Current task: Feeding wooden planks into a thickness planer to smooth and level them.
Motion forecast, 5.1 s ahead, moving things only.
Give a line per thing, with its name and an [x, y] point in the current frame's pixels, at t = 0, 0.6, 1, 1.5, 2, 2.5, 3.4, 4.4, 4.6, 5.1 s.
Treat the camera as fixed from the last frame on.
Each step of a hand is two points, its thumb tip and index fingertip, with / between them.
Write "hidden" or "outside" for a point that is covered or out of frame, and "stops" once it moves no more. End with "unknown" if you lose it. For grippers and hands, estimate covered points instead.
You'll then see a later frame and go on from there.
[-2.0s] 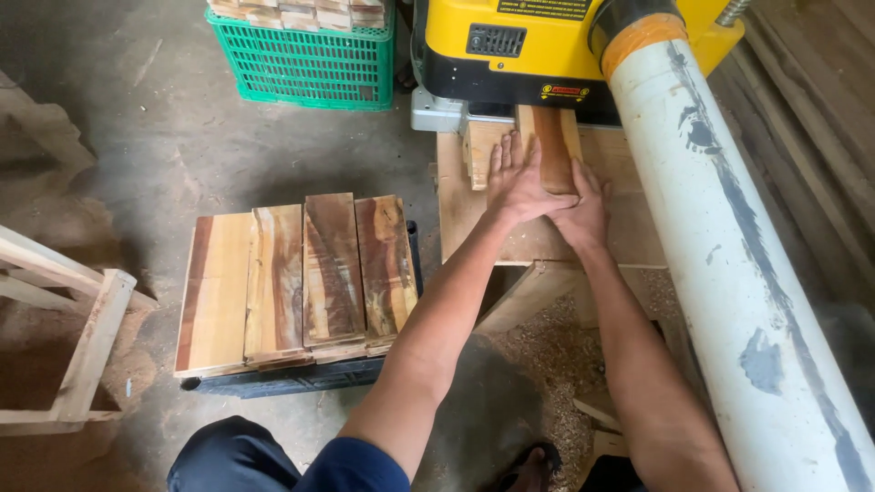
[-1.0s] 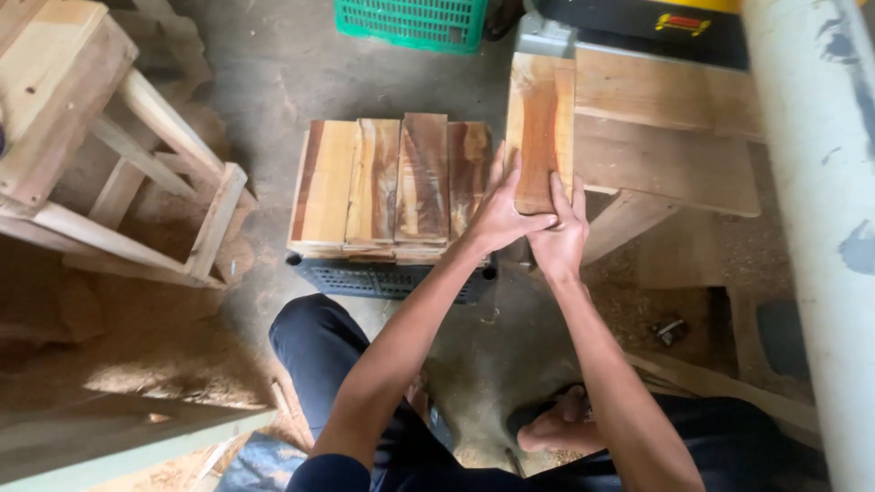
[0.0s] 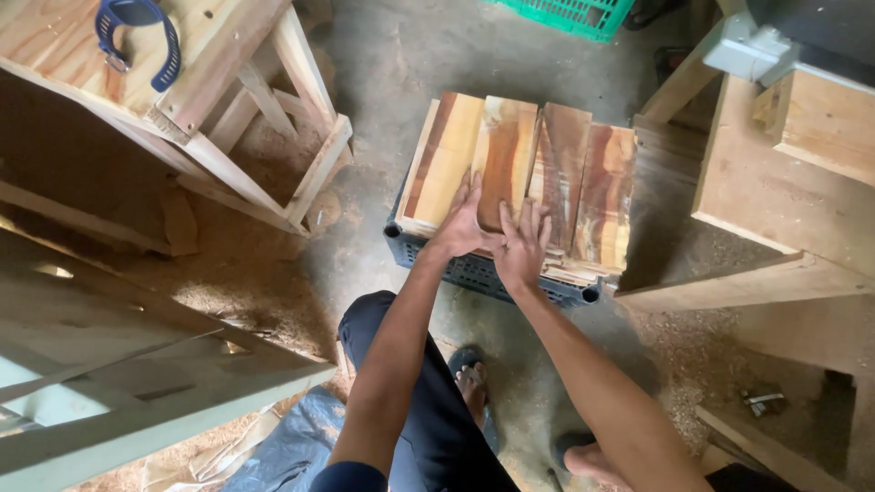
dark brown plank with pale edges: hidden hidden hidden hidden hidden outside outside outside [870, 179] [703, 198]
left hand: [509, 247]/[479, 171] [494, 248]/[484, 174] [522, 253]/[519, 186] [687, 278]/[678, 223] [707, 250]/[703, 238] [858, 152]/[822, 103] outside [816, 245]/[839, 159] [803, 277]/[810, 184] [663, 291]/[657, 205]
right hand: [497, 232]/[503, 200] [491, 233]/[492, 202] [516, 255]/[507, 226] [733, 246]/[753, 221] [835, 190]/[868, 166] [830, 192]/[863, 168] outside [826, 208]/outside [800, 238]/[847, 221] [654, 260]/[702, 236]

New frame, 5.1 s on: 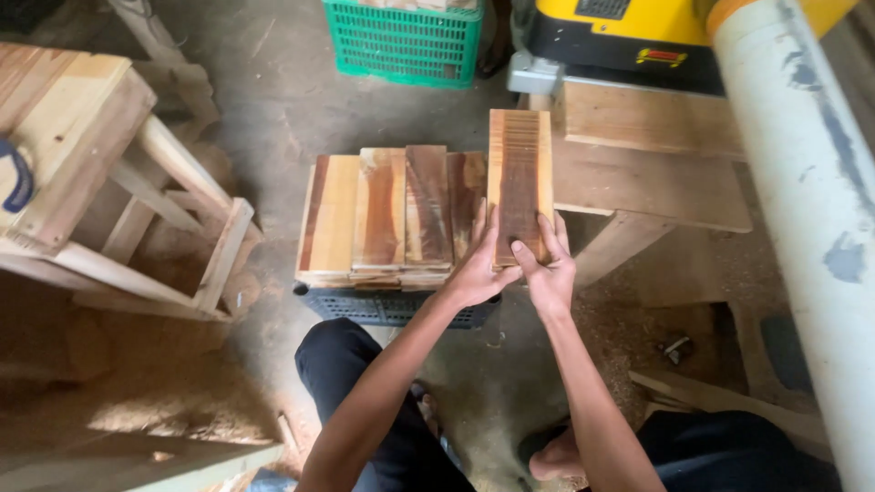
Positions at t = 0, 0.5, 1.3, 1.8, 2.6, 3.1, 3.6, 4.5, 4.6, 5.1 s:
dark brown plank with pale edges: [521, 187] [361, 204] [334, 209] [332, 210] [327, 216] stops
mottled reddish-brown plank: hidden hidden hidden hidden hidden hidden [680, 77] [663, 85] [665, 85] [658, 92]
left hand: [523, 269]/[497, 202] [380, 267]/[346, 221] [328, 235]/[316, 223] [384, 224]/[356, 208] [564, 232]/[534, 195] [549, 239]/[529, 196] [599, 213]/[591, 169] [675, 117]/[618, 83] stops
right hand: [512, 247]/[542, 218] [365, 245]/[374, 218] [344, 298]/[327, 260] [376, 293]/[362, 266] [619, 199]/[635, 183] [614, 199]/[631, 183] [700, 143]/[715, 139] [645, 105]/[712, 71] [634, 115]/[708, 74] [638, 119]/[698, 80]

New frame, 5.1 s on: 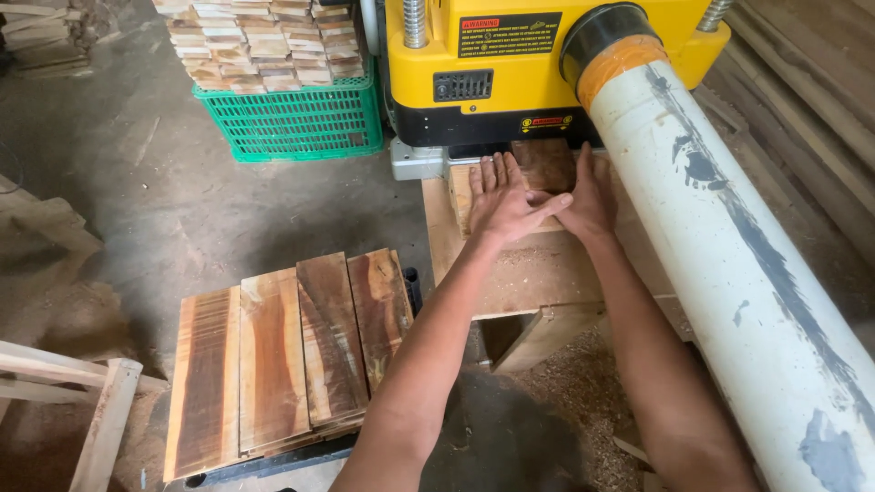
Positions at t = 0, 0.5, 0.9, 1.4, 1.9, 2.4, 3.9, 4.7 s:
mottled reddish-brown plank: [545, 167] [536, 177] [540, 190] [532, 228] [419, 335] [193, 407] [184, 380] [187, 397]
left hand: [571, 199]/[508, 158] [565, 212]/[506, 165] [555, 230]/[507, 187] [551, 294]/[501, 242] [424, 394]/[396, 352] [223, 426]/[197, 405] [221, 410]/[191, 390] [400, 370]/[382, 338]
right hand: [535, 195]/[587, 141] [528, 215]/[561, 168] [527, 242]/[562, 189] [525, 301]/[557, 247] [426, 420]/[452, 372] [227, 486]/[234, 412] [224, 463]/[220, 412] [520, 369]/[539, 305]

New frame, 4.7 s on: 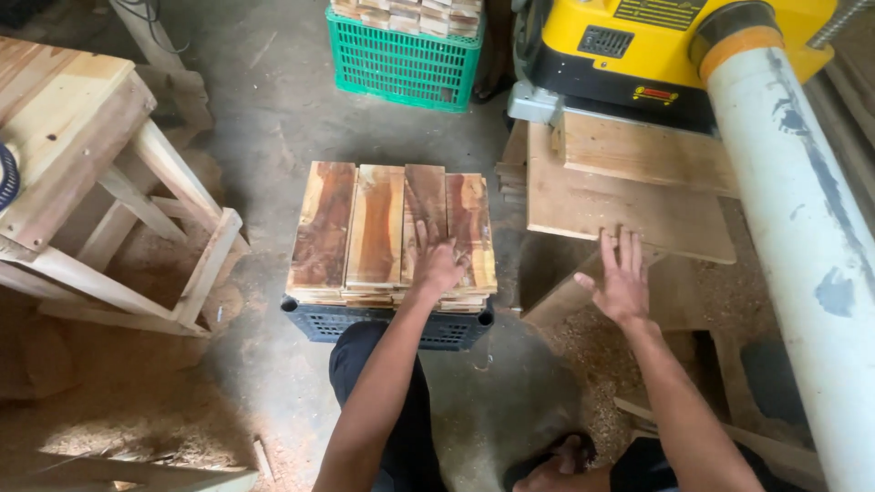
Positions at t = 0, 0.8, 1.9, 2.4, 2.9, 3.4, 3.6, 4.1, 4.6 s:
left hand: [470, 263]/[458, 238] [497, 302]/[488, 270] [495, 308]/[488, 273] [488, 303]/[490, 274] [487, 300]/[487, 281] [485, 297]/[486, 281] [483, 296]/[485, 281] [485, 298]/[485, 282] [541, 248]/[536, 225]
right hand: [574, 279]/[604, 232] [566, 279]/[600, 230] [560, 283]/[597, 228] [558, 282]/[597, 229] [555, 284]/[596, 229] [555, 282]/[596, 228] [555, 283]/[596, 229] [555, 284]/[596, 229] [624, 210]/[642, 199]

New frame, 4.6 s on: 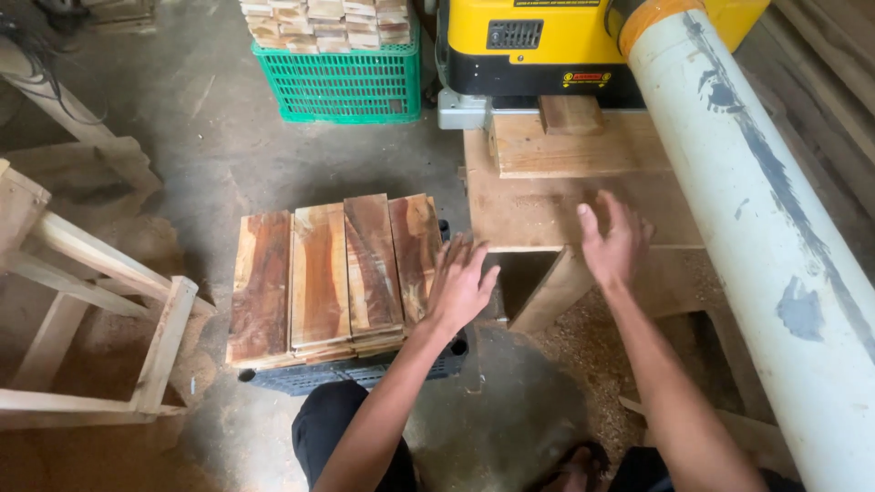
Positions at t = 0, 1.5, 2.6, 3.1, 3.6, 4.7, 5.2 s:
pale tan plank: [570, 115] [567, 154] [423, 258] stops
left hand: [497, 269]/[489, 244] [585, 228]/[550, 164] [443, 319]/[413, 278] [452, 323]/[416, 279] [452, 321]/[415, 274] [527, 291]/[527, 239] [530, 260]/[529, 267]
right hand: [581, 210]/[599, 195] [551, 224]/[583, 165] [432, 329]/[439, 278] [439, 328]/[437, 281] [440, 325]/[434, 276] [530, 296]/[554, 231] [529, 298]/[553, 231]

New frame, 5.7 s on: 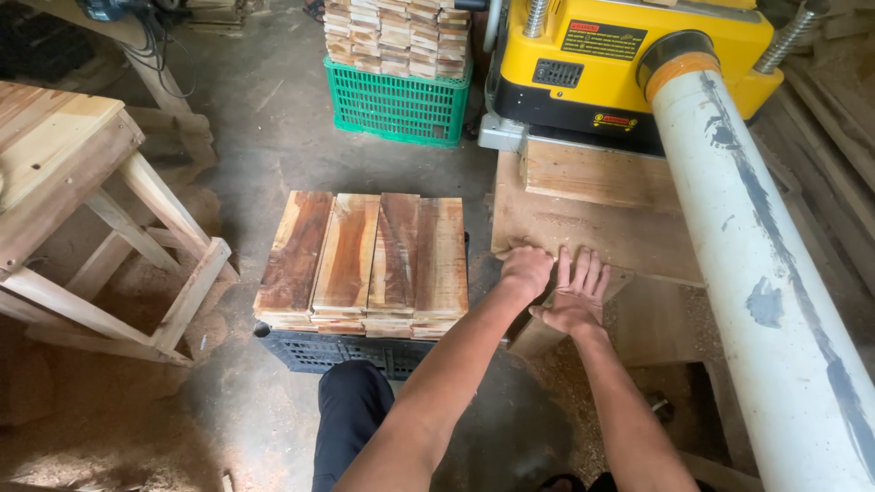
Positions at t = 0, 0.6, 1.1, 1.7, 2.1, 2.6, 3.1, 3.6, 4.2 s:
left hand: [534, 275]/[534, 280] [531, 275]/[532, 277] [533, 275]/[534, 278] [534, 277]/[535, 280] [533, 278]/[534, 280] [536, 281]/[535, 278] [560, 270]/[548, 265] [617, 215]/[573, 156] [622, 235]/[596, 161]
right hand: [529, 312]/[566, 250] [528, 313]/[567, 250] [530, 313]/[566, 251] [528, 313]/[565, 252] [530, 312]/[565, 251] [528, 311]/[566, 250] [572, 263]/[585, 248] [593, 200]/[661, 176] [603, 190]/[636, 166]

